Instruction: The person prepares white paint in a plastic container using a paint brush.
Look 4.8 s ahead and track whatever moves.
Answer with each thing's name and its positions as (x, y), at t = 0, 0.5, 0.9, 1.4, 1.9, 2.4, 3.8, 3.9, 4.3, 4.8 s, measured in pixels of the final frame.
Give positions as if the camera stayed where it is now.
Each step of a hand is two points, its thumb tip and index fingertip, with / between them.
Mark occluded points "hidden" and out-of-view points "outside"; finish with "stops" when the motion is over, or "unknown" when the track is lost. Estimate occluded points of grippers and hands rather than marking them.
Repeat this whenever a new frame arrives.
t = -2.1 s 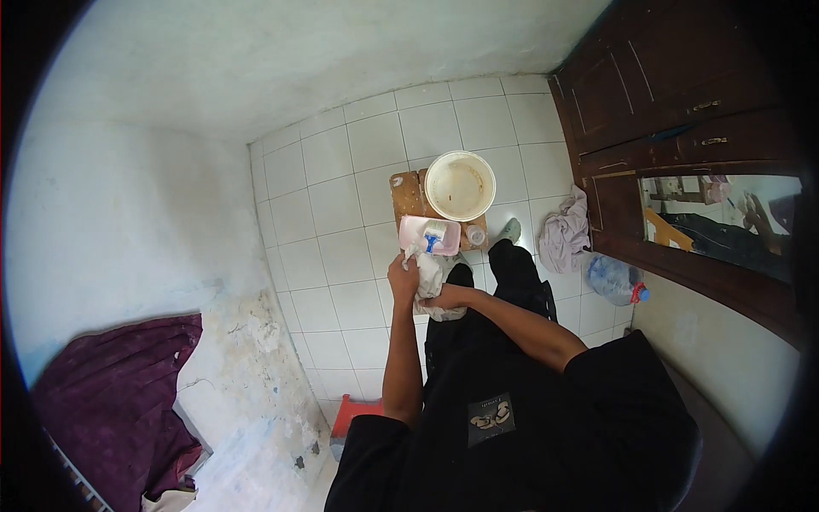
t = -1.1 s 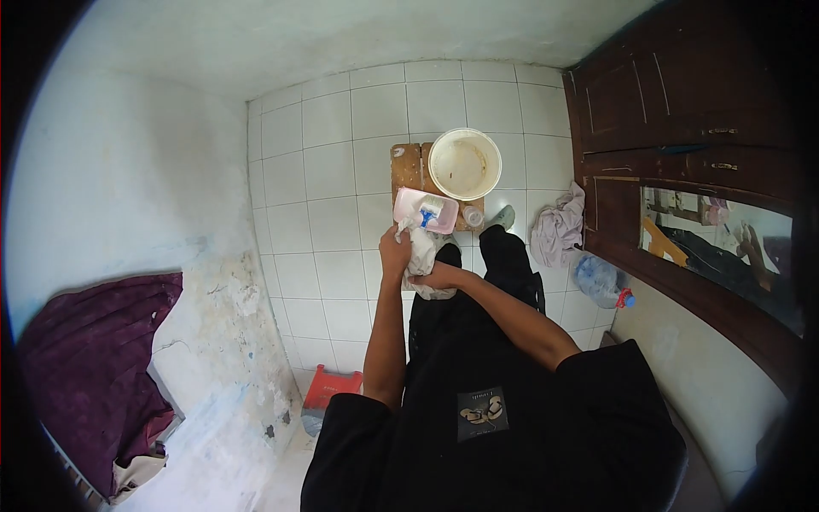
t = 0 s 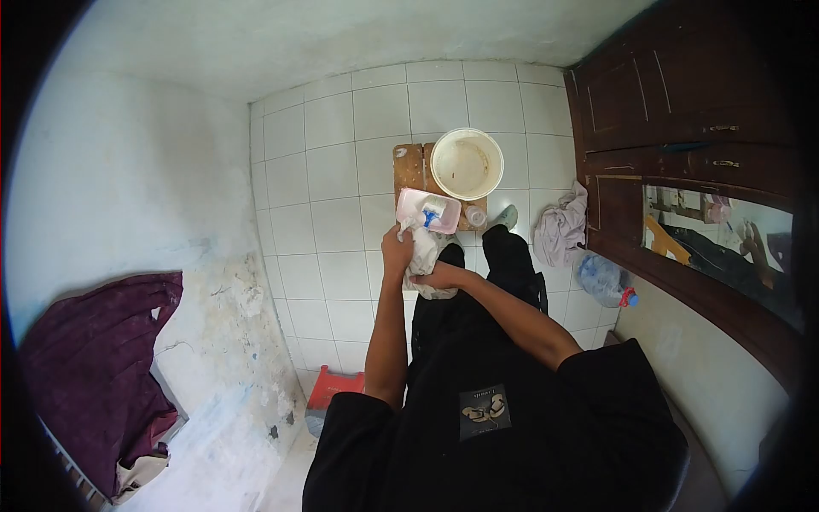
left hand: (408, 229)/(408, 228) (409, 229)/(407, 228) (412, 226)/(411, 232) (412, 226)/(410, 230) (411, 231)/(409, 232) (410, 237)/(408, 234) (407, 246)/(406, 240) stops

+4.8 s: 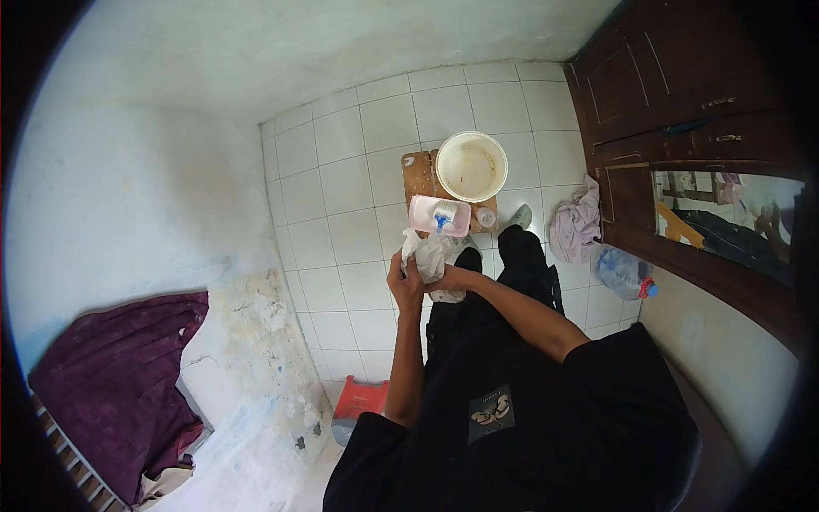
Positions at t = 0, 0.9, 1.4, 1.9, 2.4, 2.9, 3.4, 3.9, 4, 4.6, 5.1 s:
plastic bag of white paint: (430, 260) (426, 258) (428, 257) (458, 212) (480, 149) (477, 148) (472, 154) (470, 164) stops
left hand: (410, 254)/(410, 247) (408, 259)/(405, 251) (407, 262)/(406, 253) (443, 214)/(444, 205) (474, 150)/(473, 134) (479, 150)/(480, 138) (471, 154)/(469, 143) (469, 169)/(467, 161) (470, 171)/(466, 163) (474, 167)/(467, 170) (483, 175)/(480, 176)
right hand: (422, 293)/(413, 271) (422, 287)/(414, 267) (428, 280)/(422, 259) (453, 234)/(467, 199) (478, 174)/(500, 150) (486, 171)/(491, 155) (480, 168)/(489, 148) (480, 176)/(480, 163) (480, 175)/(480, 163) (478, 167)/(480, 163) (473, 161)/(474, 174)

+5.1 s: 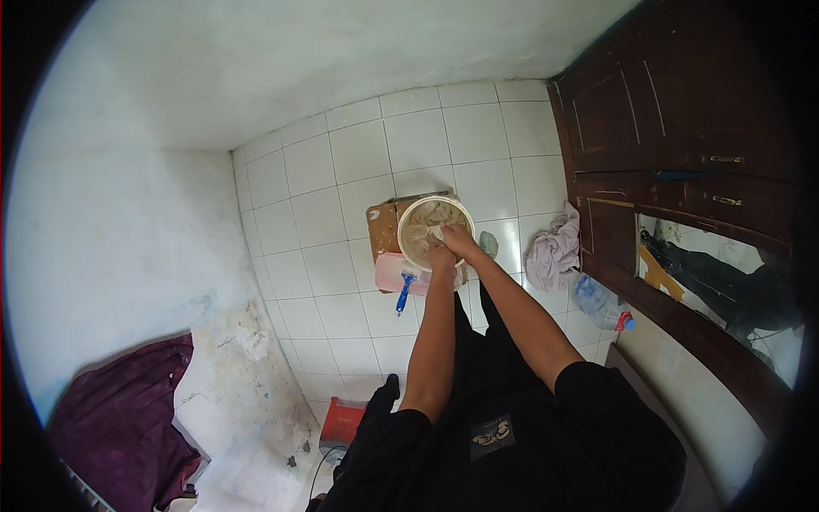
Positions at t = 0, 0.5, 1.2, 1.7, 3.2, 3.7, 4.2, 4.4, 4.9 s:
left hand: (450, 236)/(447, 235) (446, 229)/(448, 231) (438, 230)/(444, 220) (441, 238)/(443, 230) (416, 288)/(416, 279) (404, 297)/(404, 288) (388, 304)/(377, 299) (405, 302)/(394, 303) (393, 302)/(393, 303)
right hand: (439, 223)/(440, 235) (436, 233)/(444, 228) (436, 228)/(439, 222) (438, 230)/(439, 222) (440, 229)/(445, 218) (452, 288)/(475, 269) (443, 283)/(454, 266) (443, 285)/(453, 269) (442, 297)/(449, 280)

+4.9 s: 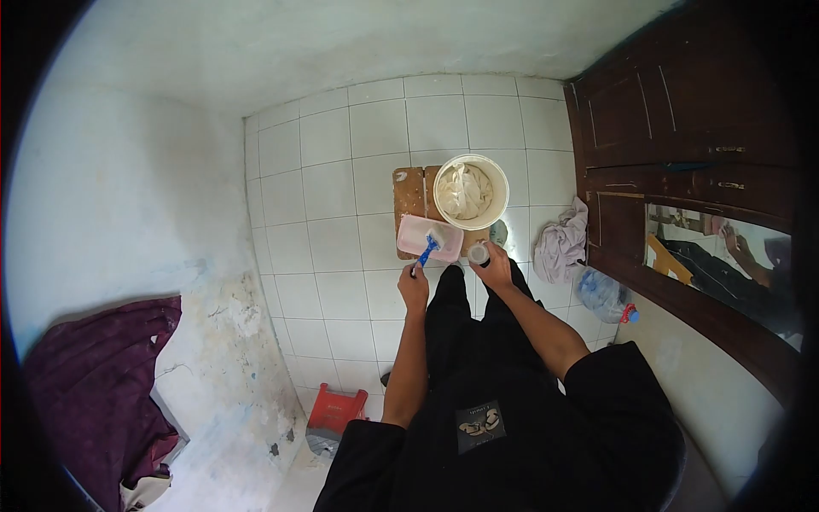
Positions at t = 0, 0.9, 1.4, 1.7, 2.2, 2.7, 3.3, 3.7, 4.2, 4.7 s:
small paint roller with blue handle: (431, 244) (427, 244) (426, 243) (415, 246) (407, 252) (404, 253) (404, 253) (403, 253) (402, 250) (407, 240)
small clear plastic cup: (479, 253) (460, 260) (460, 257) (454, 252) (444, 250) (442, 249) (441, 249) (440, 248) (441, 248) (446, 247)
left hand: (419, 263)/(417, 266) (418, 251)/(412, 248) (422, 248)/(416, 243) (410, 256)/(405, 252) (401, 260)/(395, 257) (398, 260)/(394, 257) (399, 262)/(395, 258) (396, 259)/(392, 255) (396, 259)/(393, 256) (405, 249)/(401, 243)
right hand: (471, 260)/(480, 242) (454, 266)/(460, 250) (454, 262)/(461, 246) (452, 261)/(458, 241) (444, 261)/(448, 239) (444, 261)/(448, 239) (442, 263)/(446, 241) (445, 263)/(449, 242) stops

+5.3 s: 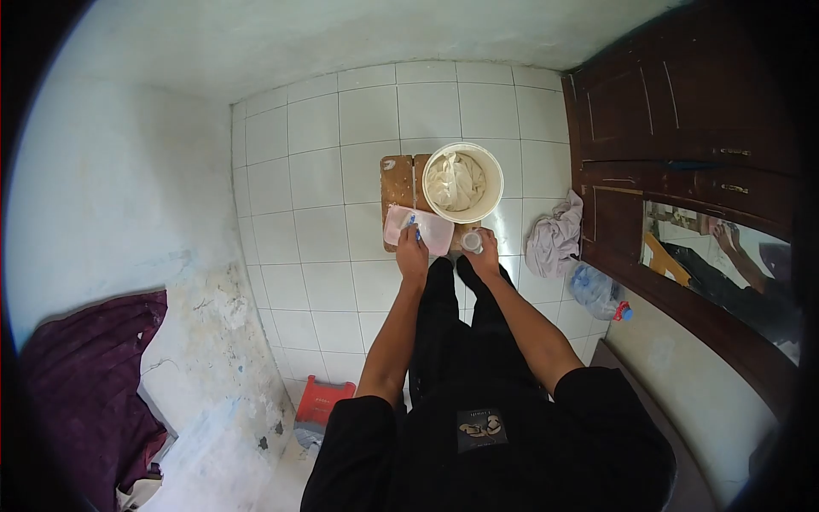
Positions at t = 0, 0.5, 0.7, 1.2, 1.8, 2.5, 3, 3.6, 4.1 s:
small paint roller with blue handle: (412, 221) (443, 234) (427, 230) (406, 225) (398, 225) (404, 218) (435, 230) (418, 229) (403, 227)
left hand: (419, 237)/(415, 224) (438, 243)/(437, 234) (423, 238)/(423, 230) (409, 239)/(406, 229) (401, 238)/(399, 228) (406, 231)/(404, 221) (435, 244)/(436, 232) (413, 236)/(414, 229) (404, 239)/(403, 229)
right hand: (463, 249)/(471, 230) (465, 239)/(474, 221) (465, 240)/(475, 223) (467, 243)/(476, 223) (466, 244)/(484, 221) (448, 258)/(454, 248) (446, 250)/(449, 242) (442, 250)/(445, 248) (445, 249)/(448, 249)

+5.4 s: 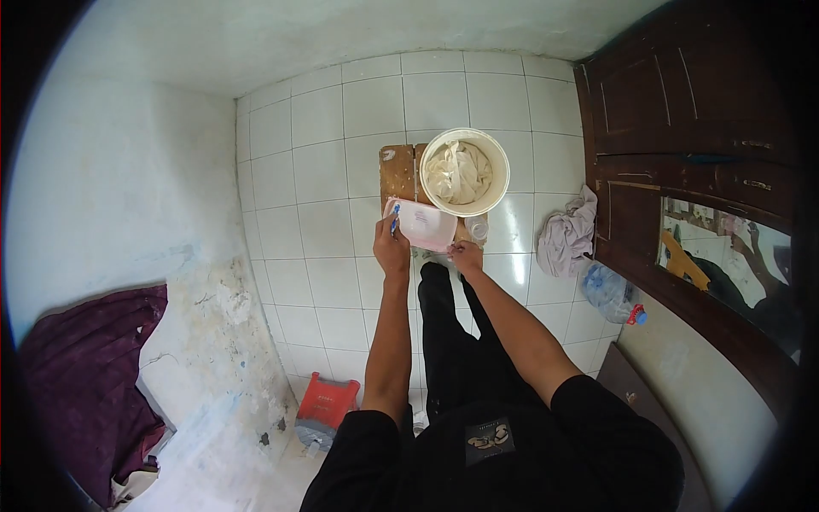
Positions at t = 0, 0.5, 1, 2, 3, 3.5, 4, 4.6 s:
small paint roller with blue handle: (397, 211) (445, 226) (431, 228) (428, 232) (408, 225) (442, 236) (408, 226) (406, 223)
left hand: (397, 225)/(396, 215) (439, 247)/(444, 231) (422, 232)/(420, 227) (420, 235)/(416, 231) (406, 237)/(405, 228) (435, 242)/(431, 238) (403, 235)/(401, 228) (407, 237)/(405, 228)

